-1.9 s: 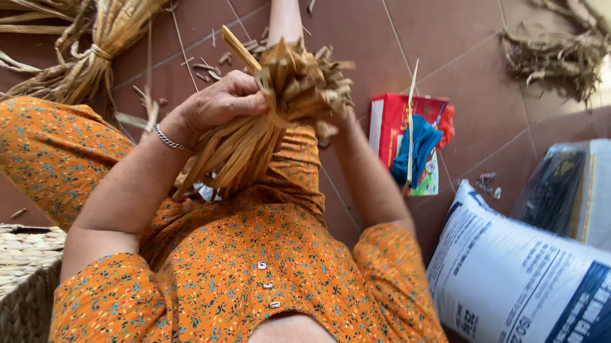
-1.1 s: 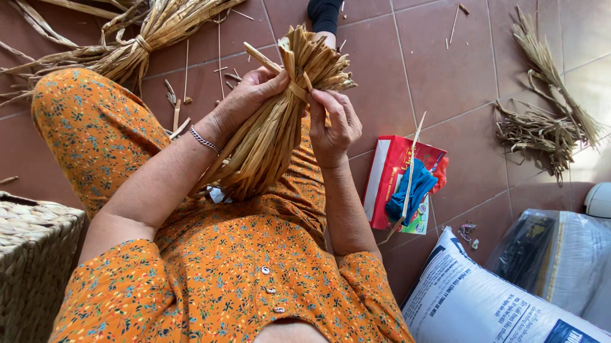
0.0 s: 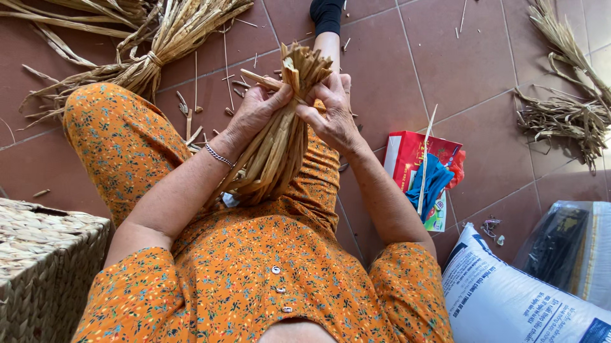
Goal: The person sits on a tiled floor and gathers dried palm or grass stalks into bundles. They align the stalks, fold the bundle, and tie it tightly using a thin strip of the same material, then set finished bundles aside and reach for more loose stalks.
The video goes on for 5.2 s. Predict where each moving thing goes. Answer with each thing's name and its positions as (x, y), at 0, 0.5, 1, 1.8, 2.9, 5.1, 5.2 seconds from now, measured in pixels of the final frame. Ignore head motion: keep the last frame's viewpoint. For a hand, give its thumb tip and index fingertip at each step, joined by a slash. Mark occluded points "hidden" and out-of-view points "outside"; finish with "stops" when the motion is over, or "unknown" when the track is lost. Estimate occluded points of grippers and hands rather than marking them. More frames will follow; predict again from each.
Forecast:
short tied bundle of dried stalks: (279, 129) (280, 119) (284, 121) (277, 133) (282, 101) hidden (527, 266)
left hand: (284, 85)/(291, 87) (277, 77)/(285, 80) (276, 92)/(280, 82) (276, 112)/(282, 97) (275, 145)/(271, 69) (321, 179)/(334, 161) (312, 173)/(322, 159)
right hand: (301, 109)/(307, 101) (299, 103)/(302, 81) (297, 104)/(307, 86) (275, 131)/(281, 113) (298, 90)/(298, 70) unknown

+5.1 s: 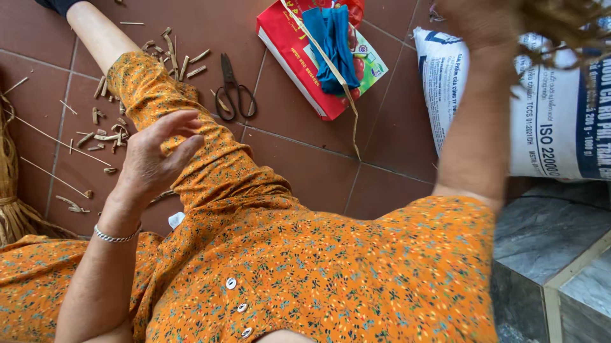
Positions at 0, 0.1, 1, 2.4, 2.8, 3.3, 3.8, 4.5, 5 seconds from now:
short tied bundle of dried stalks: hidden (452, 17) (333, 39) outside stops
long bundle of dried stalks: (10, 191) (10, 191) (10, 191) (49, 161) (90, 134) (115, 136) (105, 139) (72, 125) (49, 110)
thin dried binding strip: (8, 201) (8, 201) hidden (41, 163) (86, 157) (108, 160) (97, 160) hidden hidden
left hand: (199, 142)/(192, 113) (188, 144)/(184, 121) (45, 141)/(29, 119) (60, 163)/(32, 163) (103, 165)/(77, 154) (89, 152)/(64, 149) (26, 159)/(38, 161) (43, 236)/(51, 231) (52, 274)/(54, 268)

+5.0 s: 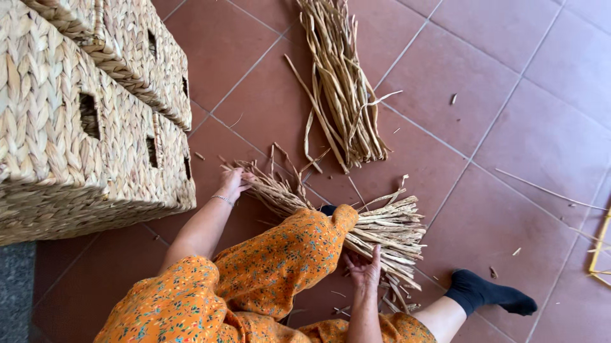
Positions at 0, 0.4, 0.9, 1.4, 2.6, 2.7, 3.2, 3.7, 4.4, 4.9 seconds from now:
long bundle of dried stalks: (358, 224) (361, 228) (358, 222) (370, 222) (388, 337) outside outside (379, 326) outside (380, 323)
thin dried binding strip: hidden hidden hidden hidden (371, 300) (370, 316) outside (350, 330) (363, 313) (352, 296)
left hand: (243, 164)/(247, 166) (294, 162)/(294, 149) (335, 247)/(350, 218) (339, 240)/(353, 221) (331, 255)/(336, 231) (332, 272)/(340, 245) outside (345, 322)/(397, 298) (359, 333)/(366, 332) (342, 310)/(345, 307)
right hand: (381, 243)/(368, 244) (379, 246)/(364, 250) (366, 239)/(346, 234) (381, 234)/(362, 228) outside outside outside outside/(402, 307) (396, 326)/(409, 325) (381, 309)/(401, 314)

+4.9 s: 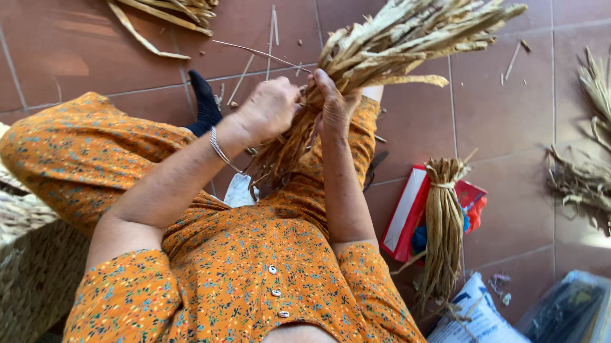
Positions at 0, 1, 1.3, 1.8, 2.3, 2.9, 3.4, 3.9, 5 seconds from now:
long bundle of dried stalks: (325, 81) (320, 90) (318, 91) (320, 100) (328, 89) (327, 89) (348, 86) (335, 25) (306, 145)
thin dried binding strip: (301, 97) (297, 117) (297, 101) (302, 108) (307, 104) (286, 115) (160, 70) stops
left hand: (295, 104)/(296, 100) (292, 139)/(291, 140) (287, 103)/(284, 113) (268, 85)/(264, 83) (254, 93)/(256, 92) (280, 97)/(280, 99) (260, 82)/(258, 72) (251, 19)/outside (291, 123)/(309, 112)
right hand: (319, 72)/(335, 62) (315, 77)/(324, 67) (318, 76)/(320, 69) (325, 82)/(319, 80) (333, 75)/(324, 71) (332, 78)/(335, 66) (352, 48)/(348, 46) (346, 72)/(346, 11) (314, 181)/(333, 126)

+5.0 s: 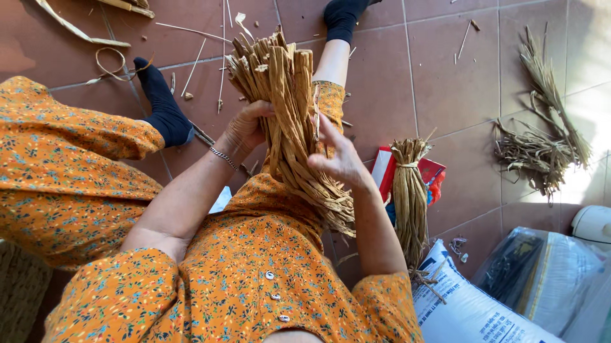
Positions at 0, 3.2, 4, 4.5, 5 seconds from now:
long bundle of dried stalks: (291, 129) outside (214, 100) (208, 102) (184, 79)
single thin dried stalk: hidden hidden (282, 32) (404, 40) (526, 50)
left hand: (274, 107)/(289, 94) outside (236, 143)/(261, 89) (236, 142)/(256, 96) (220, 90)/(219, 45)
right hand: (306, 163)/(316, 108) (252, 104)/(256, 81) (293, 20)/(279, 31) outside outside

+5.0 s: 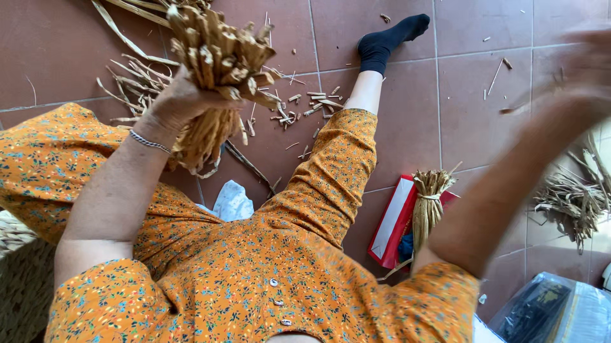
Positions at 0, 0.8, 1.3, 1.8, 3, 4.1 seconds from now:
long bundle of dried stalks: (208, 95) (229, 106) (240, 121) (236, 104) (248, 140) (237, 117)
left hand: (239, 107)/(243, 67) (264, 120)/(268, 77) (265, 145)/(279, 106) (288, 92)/(288, 68) (298, 174)/(313, 129) (291, 134)/(292, 108)
right hand: (519, 34)/(521, 26) (295, 107)/(297, 95) (290, 106)/(289, 95) (318, 139)/(319, 133) (320, 125)/(324, 124) (299, 144)/(304, 139)

